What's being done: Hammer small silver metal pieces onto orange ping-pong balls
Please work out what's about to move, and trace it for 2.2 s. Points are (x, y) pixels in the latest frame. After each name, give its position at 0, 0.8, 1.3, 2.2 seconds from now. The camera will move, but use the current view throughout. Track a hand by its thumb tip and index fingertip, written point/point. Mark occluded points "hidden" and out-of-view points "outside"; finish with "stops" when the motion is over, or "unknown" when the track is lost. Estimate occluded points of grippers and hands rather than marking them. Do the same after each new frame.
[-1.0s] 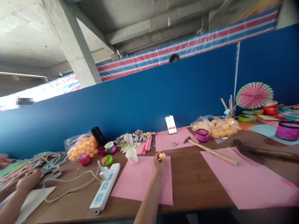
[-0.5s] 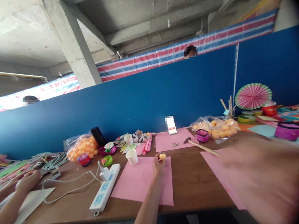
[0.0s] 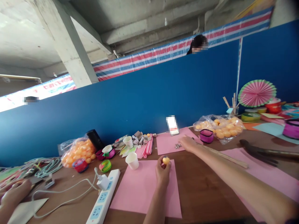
orange ping-pong ball: (166, 161) (164, 160) (166, 157) (151, 170)
left hand: (170, 162)/(165, 156) (169, 160)/(162, 154) (167, 158)/(165, 153) (152, 174)/(150, 166)

